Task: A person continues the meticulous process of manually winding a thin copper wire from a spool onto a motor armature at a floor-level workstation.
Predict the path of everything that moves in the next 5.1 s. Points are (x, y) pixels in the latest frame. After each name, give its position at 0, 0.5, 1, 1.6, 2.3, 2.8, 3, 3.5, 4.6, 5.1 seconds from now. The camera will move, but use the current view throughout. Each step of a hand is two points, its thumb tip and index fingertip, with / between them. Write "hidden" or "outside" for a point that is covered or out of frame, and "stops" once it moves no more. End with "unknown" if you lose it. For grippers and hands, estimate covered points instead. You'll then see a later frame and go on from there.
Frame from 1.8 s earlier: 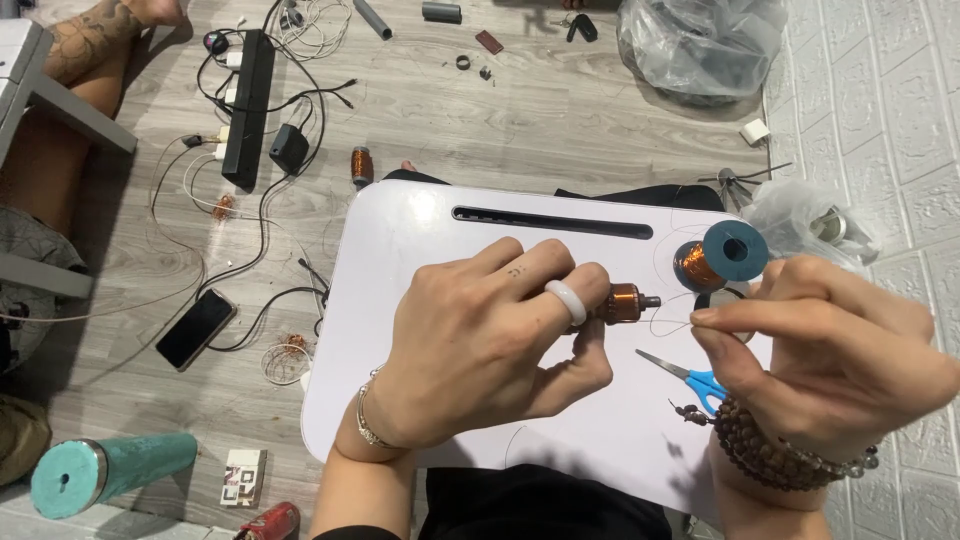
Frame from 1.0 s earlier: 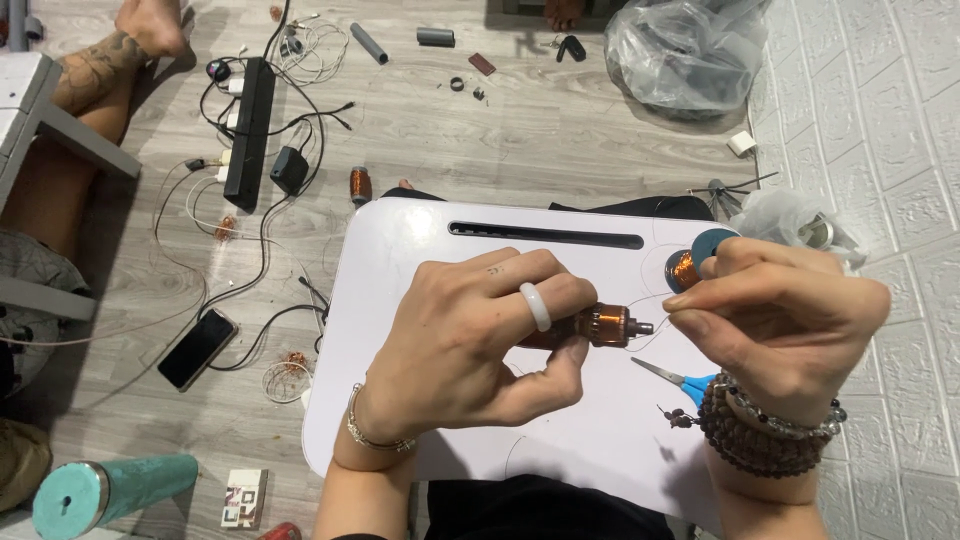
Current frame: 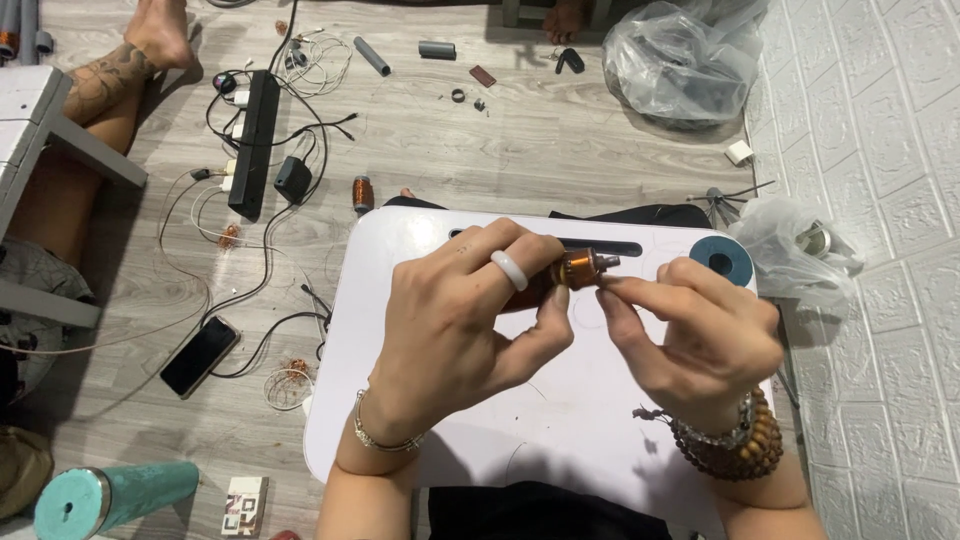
copper-wound motor armature: (558, 276) (578, 294) (596, 342) (582, 324) (597, 323) (570, 282) (576, 284) (577, 287) (595, 350) (592, 333)
thin copper wire strand: (600, 287) (611, 308) (629, 327) (627, 303) (639, 340) (619, 298) (621, 299) (618, 302) (631, 329) (630, 335)
left hand: (557, 281)/(560, 268) (569, 305)/(570, 286) (589, 346)/(585, 332) (603, 354)/(618, 280) (602, 337)/(638, 305) (587, 301)/(589, 267) (590, 305)/(601, 275) (595, 293)/(597, 260) (617, 363)/(609, 328) (606, 344)/(628, 305)
right hand: (605, 286)/(617, 280) (623, 296)/(624, 295) (632, 327)/(639, 319) (639, 303)/(640, 294) (647, 301)/(654, 288) (636, 296)/(637, 291) (634, 295)/(639, 291) (630, 296)/(633, 299) (637, 326)/(639, 325) (640, 307)/(631, 300)

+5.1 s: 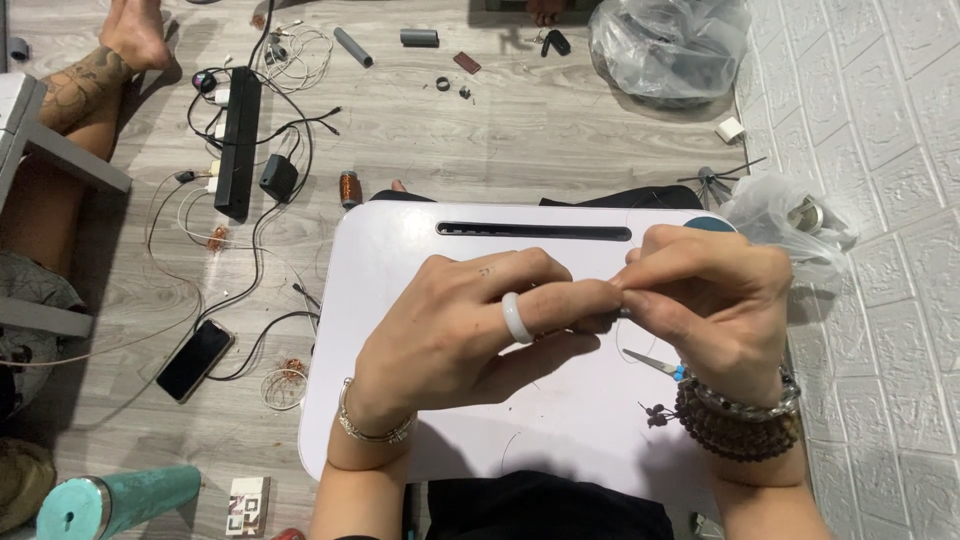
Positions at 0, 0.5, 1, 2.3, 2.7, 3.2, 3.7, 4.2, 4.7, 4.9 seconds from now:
copper-wound motor armature: (578, 322) (548, 272) (554, 278) (555, 328) (569, 368) (531, 301) (535, 305) (537, 323) (552, 346) (558, 333)
thin copper wire strand: (618, 322) (598, 274) (601, 282) (604, 324) (618, 305) (602, 331) (590, 323) (587, 302) (578, 304) (591, 320)
left hand: (593, 333)/(613, 293) (577, 285)/(568, 233) (584, 275)/(578, 245) (588, 336)/(584, 312) (604, 377)/(594, 355) (567, 304)/(560, 284) (569, 314)/(567, 280) (572, 331)/(573, 303) (571, 333)/(581, 324) (560, 311)/(572, 315)
right hand: (627, 294)/(618, 286) (608, 273)/(616, 265) (622, 283)/(617, 277) (606, 329)/(610, 321) (625, 262)/(630, 253) (639, 353)/(631, 341) (586, 321)/(573, 265) (600, 304)/(604, 286) (593, 309)/(587, 293) (603, 336)/(599, 302)

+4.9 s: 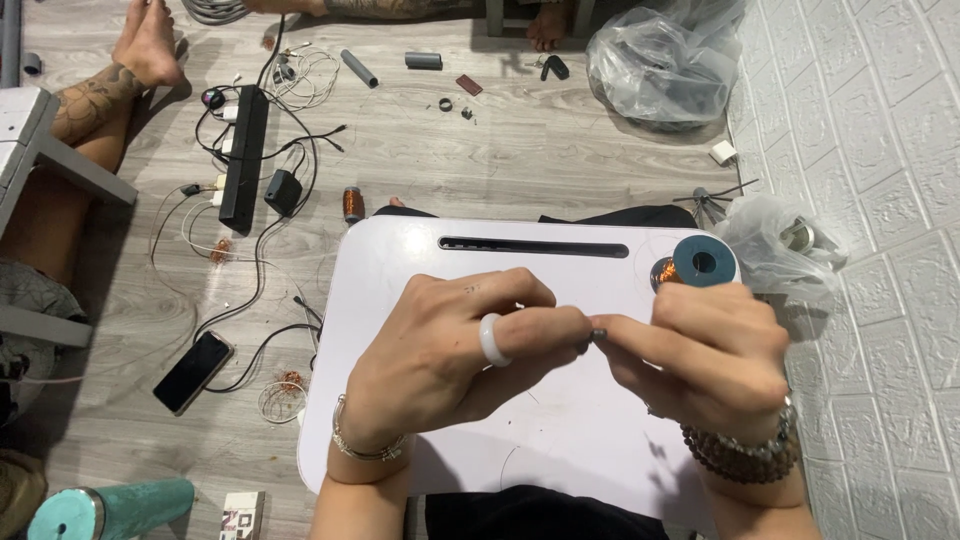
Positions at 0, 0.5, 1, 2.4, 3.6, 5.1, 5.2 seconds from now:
thin copper wire strand: (595, 334) (603, 338) (605, 336) (601, 311) (596, 334) (602, 349) (603, 348)
left hand: (566, 325)/(578, 329) (592, 329)/(584, 306) (598, 345)/(583, 314) (571, 344)/(574, 339) (560, 343)/(561, 333) (562, 356)/(573, 343) (559, 355)/(573, 347)
right hand: (607, 349)/(603, 317) (622, 342)/(623, 335) (621, 322)/(619, 323) (616, 319)/(617, 280) (599, 320)/(600, 335) (613, 344)/(613, 353) (619, 347)/(611, 349)

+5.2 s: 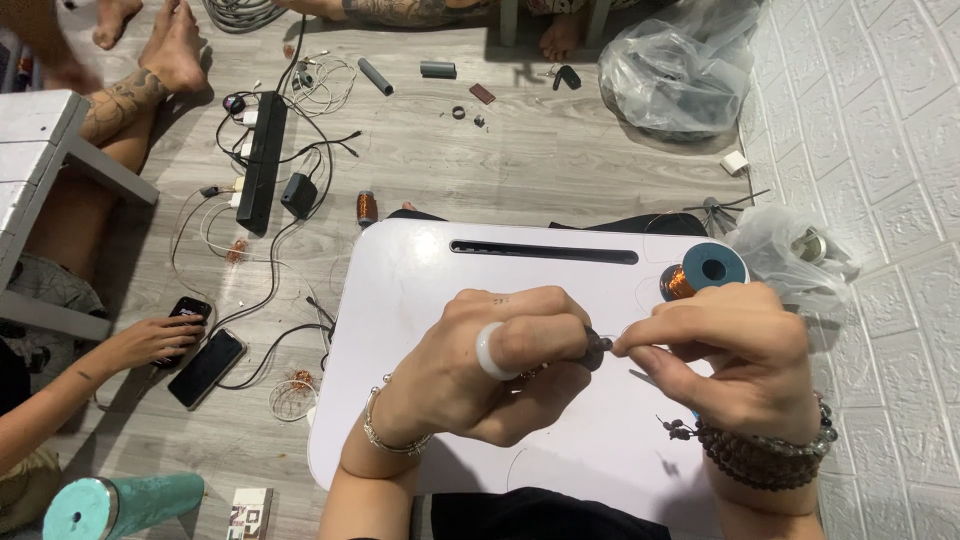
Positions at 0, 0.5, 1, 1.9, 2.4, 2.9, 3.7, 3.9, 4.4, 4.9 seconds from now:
copper-wound motor armature: (573, 354) (564, 356) (584, 339) (572, 323) (586, 333) (590, 339) (580, 344) (581, 350) (570, 342) (553, 349)
thin copper wire strand: (614, 351) (617, 324) (608, 323) (616, 339) (621, 344) (625, 345) (632, 361) (630, 354) (627, 343) (611, 335)
left hand: (570, 356)/(585, 347) (544, 357)/(570, 345) (551, 345)/(599, 332) (606, 346)/(597, 294) (616, 339)/(610, 309) (602, 354)/(624, 292) (599, 344)/(616, 320) (605, 360)/(622, 325) (594, 349)/(604, 314) (574, 355)/(591, 326)
right hand: (629, 349)/(622, 351) (618, 353)/(604, 337) (620, 343)/(616, 311) (635, 346)/(629, 341) (641, 337)/(626, 335) (636, 325)/(636, 322) (629, 336)/(624, 332) (638, 342)/(637, 337) (644, 330)/(643, 327) (628, 327)/(619, 329)

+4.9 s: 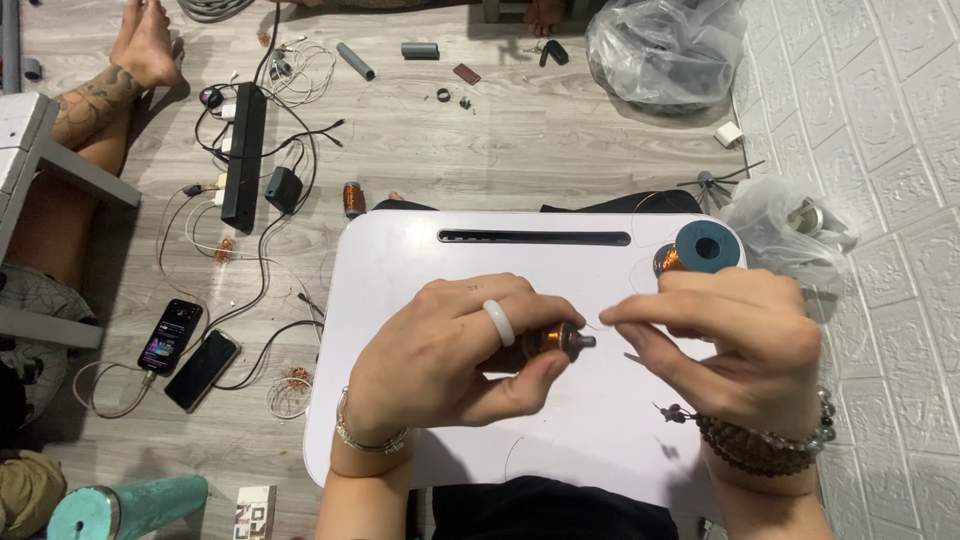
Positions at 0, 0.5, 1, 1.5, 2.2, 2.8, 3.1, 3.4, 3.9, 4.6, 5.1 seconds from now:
copper-wound motor armature: (537, 342) (521, 335) (536, 336) (534, 335) (505, 327) (523, 297) (521, 306) (512, 319) (505, 317) (523, 318) (532, 350)
thin copper wire strand: (597, 324) (588, 313) (582, 312) (582, 329) (570, 308) (607, 265) (621, 267) (622, 276) (575, 302) (565, 312) (570, 326)
left hand: (559, 347)/(574, 317) (544, 337)/(559, 311) (560, 343)/(564, 311) (561, 346)/(569, 308) (530, 331)/(536, 300) (535, 298)/(558, 270) (518, 303)/(561, 273) (540, 324)/(558, 301) (533, 328)/(543, 299) (547, 331)/(545, 298) (553, 364)/(539, 330)
right hand: (615, 314)/(606, 318) (618, 302)/(610, 301) (597, 310)/(583, 291) (595, 350)/(567, 306) (584, 302)/(577, 292) (656, 237)/(655, 235) (672, 229)/(671, 230) (688, 224)/(686, 232) (572, 331)/(582, 263) (570, 307)/(581, 312) (568, 319)/(582, 317)

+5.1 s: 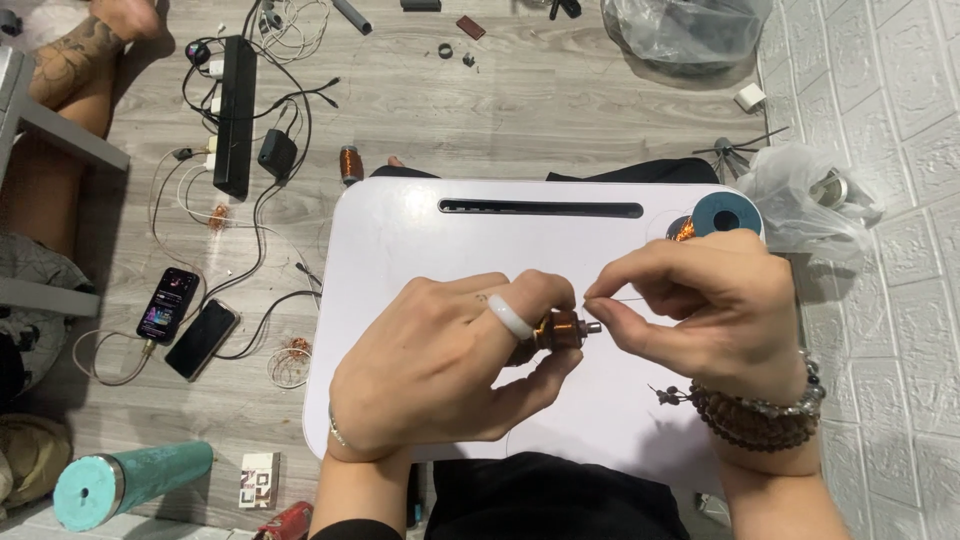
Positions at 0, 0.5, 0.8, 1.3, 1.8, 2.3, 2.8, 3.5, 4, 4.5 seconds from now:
copper-wound motor armature: (545, 332) (561, 357) (559, 323) (556, 332) (539, 309) (560, 311) (581, 337) (603, 358) (571, 342) (530, 308)
thin copper wire strand: (585, 305) (586, 312) (583, 319) (583, 334) (582, 319) (596, 319) (619, 293) (597, 328) (604, 318) (587, 308)
left hand: (566, 346)/(552, 310) (571, 349)/(589, 325) (558, 326)/(572, 309) (545, 340)/(575, 328) (565, 322)/(563, 285) (579, 314)/(575, 284) (591, 338)/(590, 311) (580, 355)/(604, 358) (570, 359)/(612, 327) (561, 318)/(560, 289)
right hand: (583, 297)/(599, 295) (583, 312)/(588, 317) (581, 310)/(587, 297) (587, 333)/(592, 327) (604, 323)/(592, 320) (606, 310)/(610, 314) (608, 312)/(619, 314) (600, 323)/(605, 331) (599, 319)/(599, 311) (603, 310)/(592, 299)

